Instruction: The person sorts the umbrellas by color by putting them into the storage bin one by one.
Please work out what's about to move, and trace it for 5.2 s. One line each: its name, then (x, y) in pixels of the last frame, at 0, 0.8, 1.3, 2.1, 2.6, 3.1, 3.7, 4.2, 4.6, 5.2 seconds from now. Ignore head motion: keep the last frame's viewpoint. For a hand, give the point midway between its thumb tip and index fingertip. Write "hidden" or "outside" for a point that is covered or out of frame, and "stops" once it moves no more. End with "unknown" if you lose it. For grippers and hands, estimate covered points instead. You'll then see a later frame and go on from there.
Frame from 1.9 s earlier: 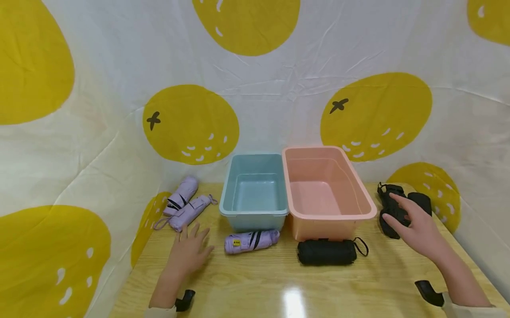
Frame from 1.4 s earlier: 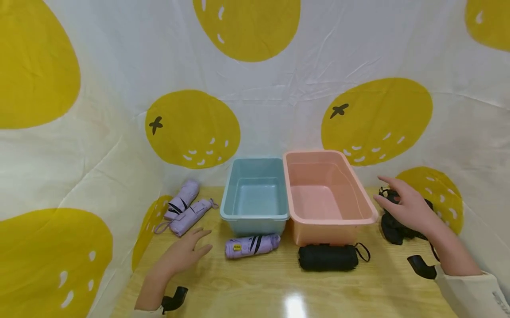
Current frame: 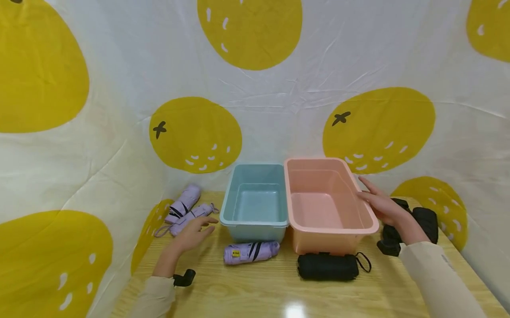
lilac folded umbrella: (191, 218) (191, 218) (191, 218) (196, 218) (197, 221) (197, 224) (196, 223) (194, 202) (199, 192) (222, 183)
left hand: (214, 227) (204, 212) (198, 206) (200, 215) (199, 218) (199, 220) (196, 217) (195, 197) (201, 184) (225, 174)

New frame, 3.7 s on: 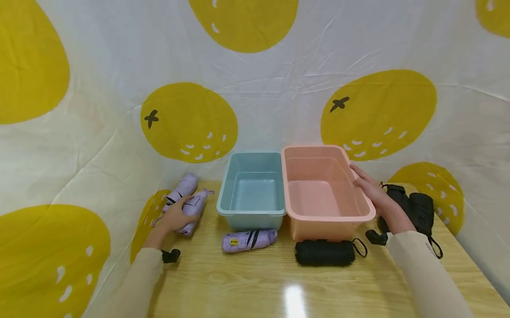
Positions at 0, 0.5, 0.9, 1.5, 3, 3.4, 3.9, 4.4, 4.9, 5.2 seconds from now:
lilac folded umbrella: (193, 213) (190, 192) (194, 182) (217, 172) (253, 169) (255, 170) (259, 177) (261, 185) (264, 192) (264, 192)
left hand: (194, 207) (191, 187) (197, 174) (221, 164) (256, 163) (260, 164) (263, 172) (262, 174) (262, 173) (260, 166)

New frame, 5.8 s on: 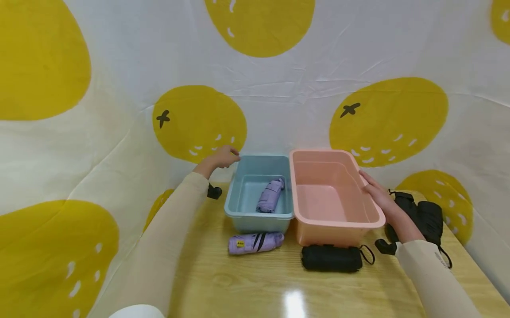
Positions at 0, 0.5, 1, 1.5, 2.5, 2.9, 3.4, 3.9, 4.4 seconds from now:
lilac umbrella with black stripes: hidden (186, 196) (186, 196) (187, 195) (190, 199) (194, 203) (197, 207) (199, 213) (196, 201)
left hand: (238, 156) (200, 168) (189, 177) (187, 192) (190, 193) (197, 197) (200, 199) (203, 205) (197, 194)

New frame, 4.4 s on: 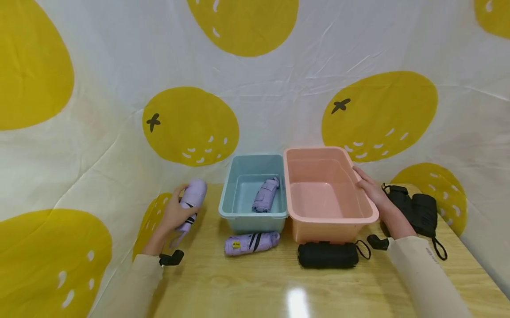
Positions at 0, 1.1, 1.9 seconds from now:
lilac umbrella with black stripes: (190, 205) (214, 169) (248, 160)
left hand: (191, 197) (216, 160) (252, 151)

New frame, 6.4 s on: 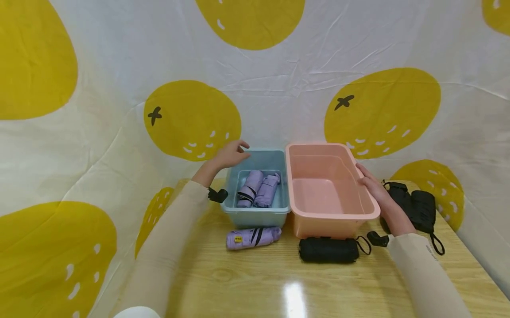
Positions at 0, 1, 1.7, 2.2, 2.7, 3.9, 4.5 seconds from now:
lilac striped umbrella with yellow label: (253, 238) (253, 238) (253, 238) (254, 238) (256, 243) (202, 242) (200, 229)
left hand: (249, 151) (238, 204) (253, 238) (259, 242) (261, 248) (210, 240) (205, 224)

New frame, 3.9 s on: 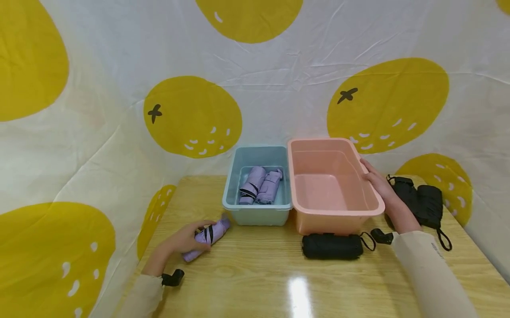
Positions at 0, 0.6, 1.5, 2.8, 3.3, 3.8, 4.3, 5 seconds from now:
lilac striped umbrella with yellow label: (205, 239) (202, 226) (206, 209) (221, 175) (244, 161) (262, 162) (265, 167) (263, 175)
left hand: (212, 237) (208, 221) (209, 201) (225, 164) (250, 151) (268, 152) (273, 159) (269, 169)

